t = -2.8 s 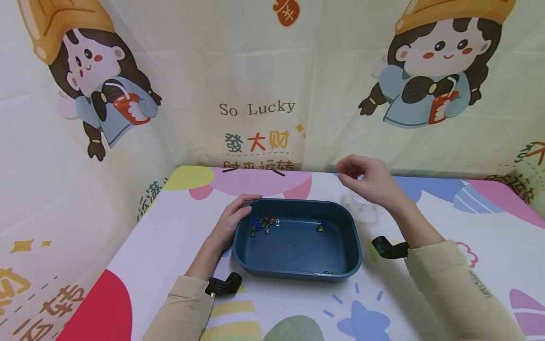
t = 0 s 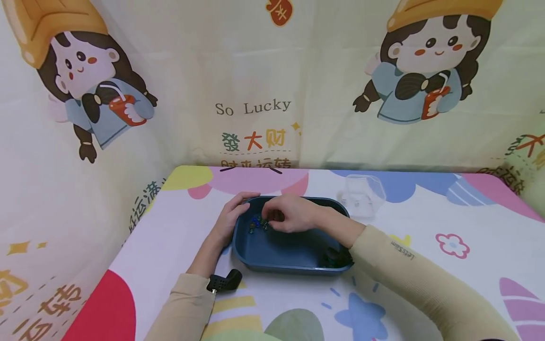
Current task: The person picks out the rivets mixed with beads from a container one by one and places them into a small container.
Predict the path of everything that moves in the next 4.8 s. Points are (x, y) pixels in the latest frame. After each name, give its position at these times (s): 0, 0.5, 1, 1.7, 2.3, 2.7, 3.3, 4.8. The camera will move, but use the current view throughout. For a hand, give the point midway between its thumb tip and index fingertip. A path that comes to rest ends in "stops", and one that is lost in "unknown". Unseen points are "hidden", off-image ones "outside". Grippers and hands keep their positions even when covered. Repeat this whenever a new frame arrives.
small silver rivet: hidden hidden hidden hidden (267, 225) (268, 225) (272, 218) (297, 181)
right hand: (266, 224) (262, 231) (262, 234) (266, 237) (271, 238) (272, 232) (273, 221) (297, 184)

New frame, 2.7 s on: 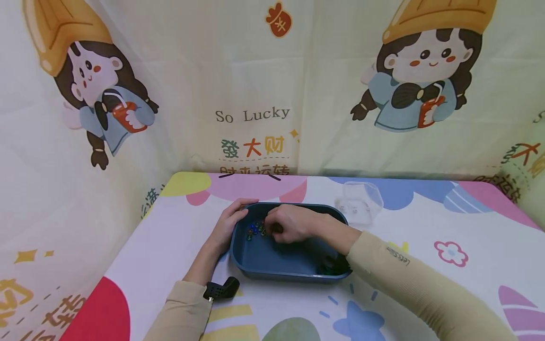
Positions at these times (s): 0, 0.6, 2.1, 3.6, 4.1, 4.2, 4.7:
small silver rivet: (267, 230) (271, 223) (295, 186) (340, 179) (351, 184) (352, 185) hidden
right hand: (270, 238) (271, 227) (295, 190) (343, 182) (354, 186) (354, 187) (352, 180)

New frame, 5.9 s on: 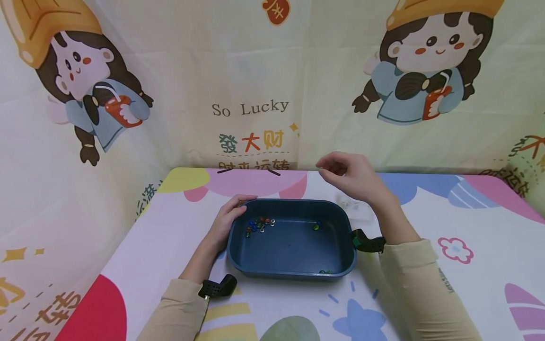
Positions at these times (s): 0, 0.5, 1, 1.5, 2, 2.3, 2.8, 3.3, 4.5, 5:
right hand: (319, 171) (297, 186) (279, 199) (277, 207) (271, 216) (268, 223) (266, 228) (269, 232) (269, 236) (269, 232)

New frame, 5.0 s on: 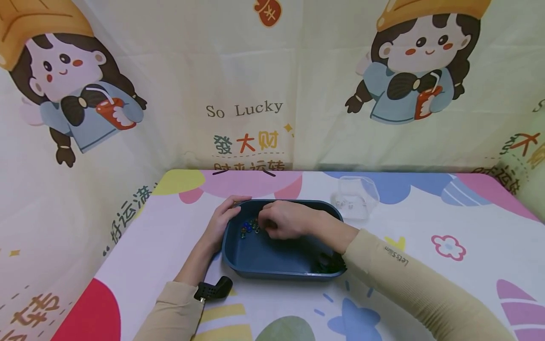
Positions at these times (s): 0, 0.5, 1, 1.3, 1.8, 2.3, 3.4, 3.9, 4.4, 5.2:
small silver rivet: (261, 225) (265, 219) (269, 207) (271, 205) (278, 194) (297, 179) (336, 171) (346, 176) (349, 197) (349, 197)
right hand: (263, 232) (267, 222) (271, 211) (272, 208) (280, 197) (298, 182) (337, 172) (350, 178) (353, 181) (339, 165)

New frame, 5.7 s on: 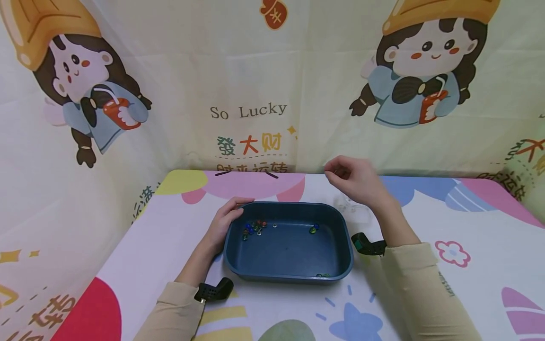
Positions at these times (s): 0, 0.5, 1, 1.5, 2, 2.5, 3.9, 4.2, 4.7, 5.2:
right hand: (327, 174) (324, 173) (308, 176) (303, 177) (291, 185) (273, 203) (259, 235) (257, 237) stops

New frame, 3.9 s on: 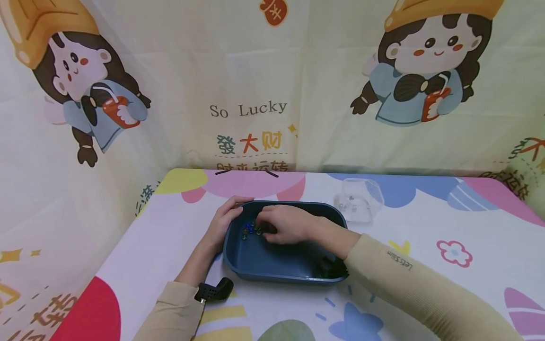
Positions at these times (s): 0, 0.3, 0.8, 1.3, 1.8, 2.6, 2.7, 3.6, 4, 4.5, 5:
small silver rivet: hidden hidden hidden hidden hidden hidden hidden (262, 236) (261, 230) (263, 225) (256, 250)

